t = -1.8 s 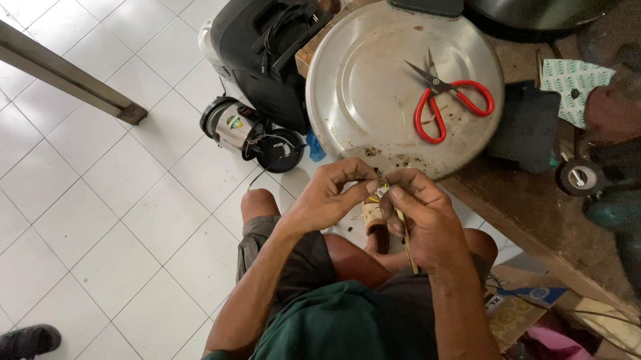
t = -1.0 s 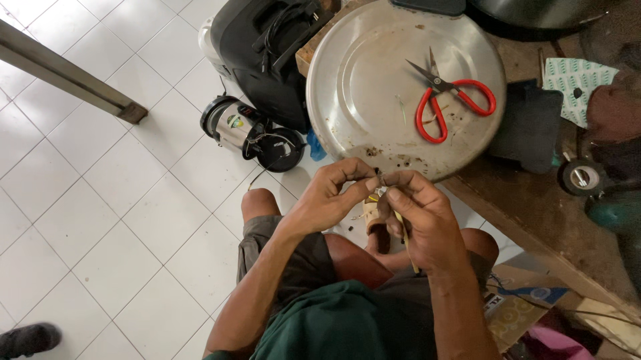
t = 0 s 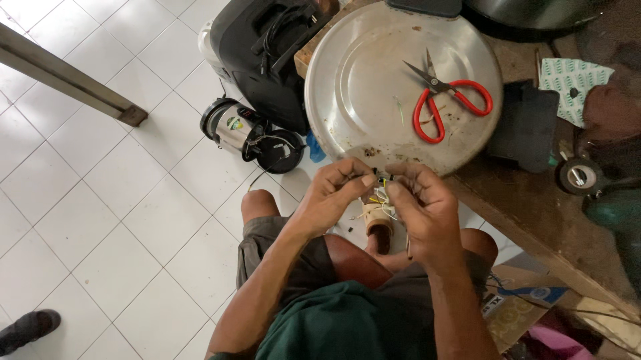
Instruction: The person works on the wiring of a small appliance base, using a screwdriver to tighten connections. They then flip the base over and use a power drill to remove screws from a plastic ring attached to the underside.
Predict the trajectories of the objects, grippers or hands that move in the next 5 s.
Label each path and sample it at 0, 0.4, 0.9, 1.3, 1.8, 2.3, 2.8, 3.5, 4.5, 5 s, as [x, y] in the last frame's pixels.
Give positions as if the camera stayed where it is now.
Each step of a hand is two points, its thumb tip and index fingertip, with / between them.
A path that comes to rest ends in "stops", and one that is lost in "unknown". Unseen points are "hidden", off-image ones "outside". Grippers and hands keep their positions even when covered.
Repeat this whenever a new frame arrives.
yellow utility knife: [406, 228] hidden hidden hidden hidden [560, 184] stops
tiny electrical component with thin leads: hidden hidden [374, 186] [338, 182] [333, 203] [335, 222] [364, 239] [366, 230] [362, 195] [354, 193]
left hand: [374, 179]/[378, 181] [375, 178]/[379, 173] [373, 186]/[375, 185] [331, 178]/[330, 178] [328, 206]/[328, 197] [333, 223]/[328, 209] [366, 235]/[363, 228] [368, 234]/[355, 204] [358, 193]/[360, 188] [343, 228]/[336, 202]
right hand: [392, 183]/[389, 171] [391, 176]/[389, 178] [382, 186]/[381, 185] [476, 164]/[492, 154] [546, 149]/[580, 124] [442, 230]/[440, 230] [365, 241]/[365, 234] [369, 239]/[368, 241] [395, 199]/[396, 201] [411, 178]/[411, 179]

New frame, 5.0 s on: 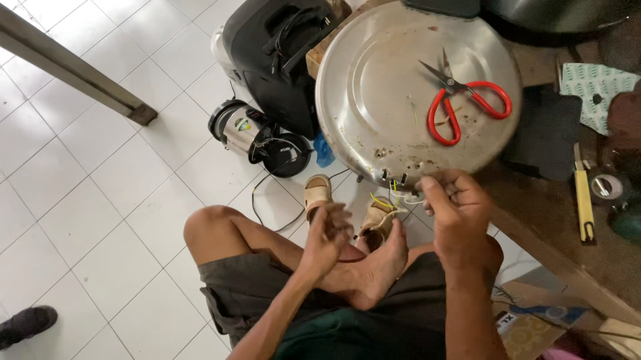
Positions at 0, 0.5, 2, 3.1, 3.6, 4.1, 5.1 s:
yellow utility knife: [583, 195] [583, 195] [583, 195] [475, 168] [486, 158] [478, 168] [467, 171]
tiny electrical component with thin leads: [364, 194] [356, 192] [375, 144] [403, 154] [407, 162] stops
left hand: [351, 232]/[344, 205] [355, 193]/[359, 187] [375, 142]/[374, 140] [402, 156]/[396, 147] [414, 164]/[404, 154] stops
right hand: [426, 180]/[426, 182] [410, 167]/[409, 166] [521, 150]/[526, 149] [415, 149]/[411, 143] [437, 138]/[437, 136] [428, 145]/[425, 141] [420, 152]/[417, 151]

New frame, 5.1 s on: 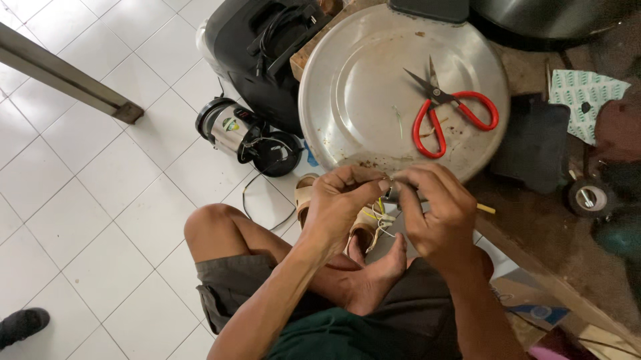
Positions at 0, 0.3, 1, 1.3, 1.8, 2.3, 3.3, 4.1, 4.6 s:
yellow utility knife: [446, 197] [442, 196] [454, 198] [454, 199] [446, 200] [454, 199] [453, 201] [461, 199] [453, 199]
left hand: [395, 184]/[388, 172] [392, 186]/[384, 173] [397, 187]/[388, 171] [398, 186]/[391, 173] [399, 188]/[390, 175] [398, 192]/[391, 179] [403, 194]/[394, 182] [393, 190]/[385, 177] [400, 192]/[391, 179]
right hand: [400, 175]/[396, 175] [406, 176]/[404, 175] [402, 181]/[398, 181] [403, 175]/[401, 178] [398, 182]/[393, 182] [406, 176]/[403, 177] [412, 186]/[409, 183] [411, 178]/[401, 176] [405, 183]/[398, 185]

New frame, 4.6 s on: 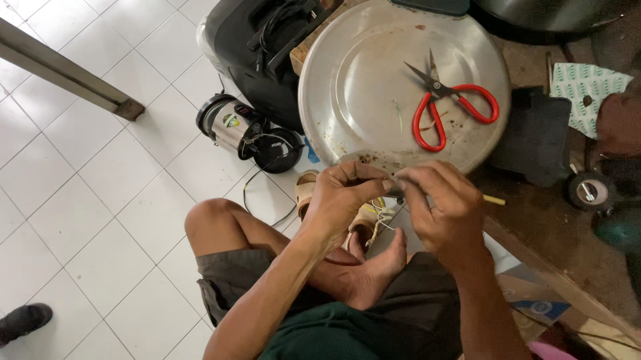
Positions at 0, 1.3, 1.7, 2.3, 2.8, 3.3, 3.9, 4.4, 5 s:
yellow utility knife: [451, 189] [518, 188] [512, 194] [518, 198] stops
bunch of yellow and white wires: [381, 211] [381, 211] [381, 211] [381, 211] [378, 203] [378, 208] [374, 200] [375, 202] [366, 198]
tiny electrical component with thin leads: [392, 181] [348, 175] [354, 196] [362, 225] [361, 205] [344, 193] [368, 185] [343, 188] [349, 182]
left hand: [399, 184]/[390, 172] [345, 176]/[344, 173] [336, 213]/[334, 212] [357, 228]/[358, 228] [357, 205]/[356, 201] [339, 193]/[338, 190] [367, 184]/[360, 173] [338, 192]/[337, 185] [345, 180]/[346, 178]
right hand: [403, 175]/[396, 177] [507, 168]/[508, 170] [509, 201]/[521, 192] [385, 240]/[389, 222] [379, 208]/[383, 194] [401, 228]/[395, 210] [387, 180]/[388, 189] [379, 231]/[375, 209] [372, 201]/[372, 194]

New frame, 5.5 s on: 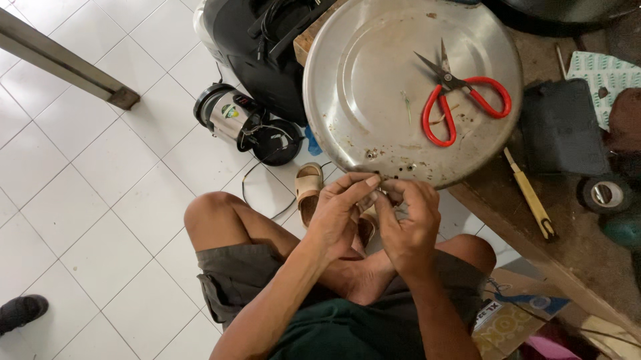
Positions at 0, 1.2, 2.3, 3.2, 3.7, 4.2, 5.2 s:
left hand: [376, 179]/[376, 175] [387, 178]/[384, 179] [369, 172]/[373, 170] [380, 180]/[382, 177] [388, 181]/[394, 175] [381, 186]/[382, 170] [380, 187]/[375, 161]
right hand: [374, 190]/[384, 185] [389, 182]/[396, 185] [393, 192]/[395, 190] [388, 193]/[391, 187] [392, 193]/[393, 190] [390, 195]/[390, 190] [391, 189]/[392, 183]

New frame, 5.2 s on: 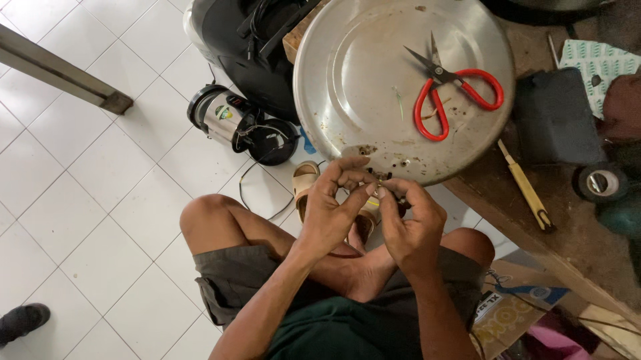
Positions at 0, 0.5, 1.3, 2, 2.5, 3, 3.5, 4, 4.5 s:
tiny electrical component with thin leads: [375, 186] [373, 176] [371, 162] [367, 161] [359, 158] [351, 160] [383, 162] [329, 183] [374, 237]
left hand: [373, 185]/[367, 159] [376, 189]/[358, 156] [370, 163]/[351, 138] [368, 160]/[350, 138] [358, 157]/[339, 135] [349, 160]/[330, 137] [383, 163]/[361, 134] [327, 182]/[306, 164] [369, 232]/[353, 206]
right hand: [385, 186]/[386, 180] [387, 197]/[389, 185] outside [593, 220]/outside [550, 206]/[575, 191] [583, 205]/[599, 193] [516, 193]/[531, 177] [431, 229]/[431, 218] [382, 246]/[381, 232]

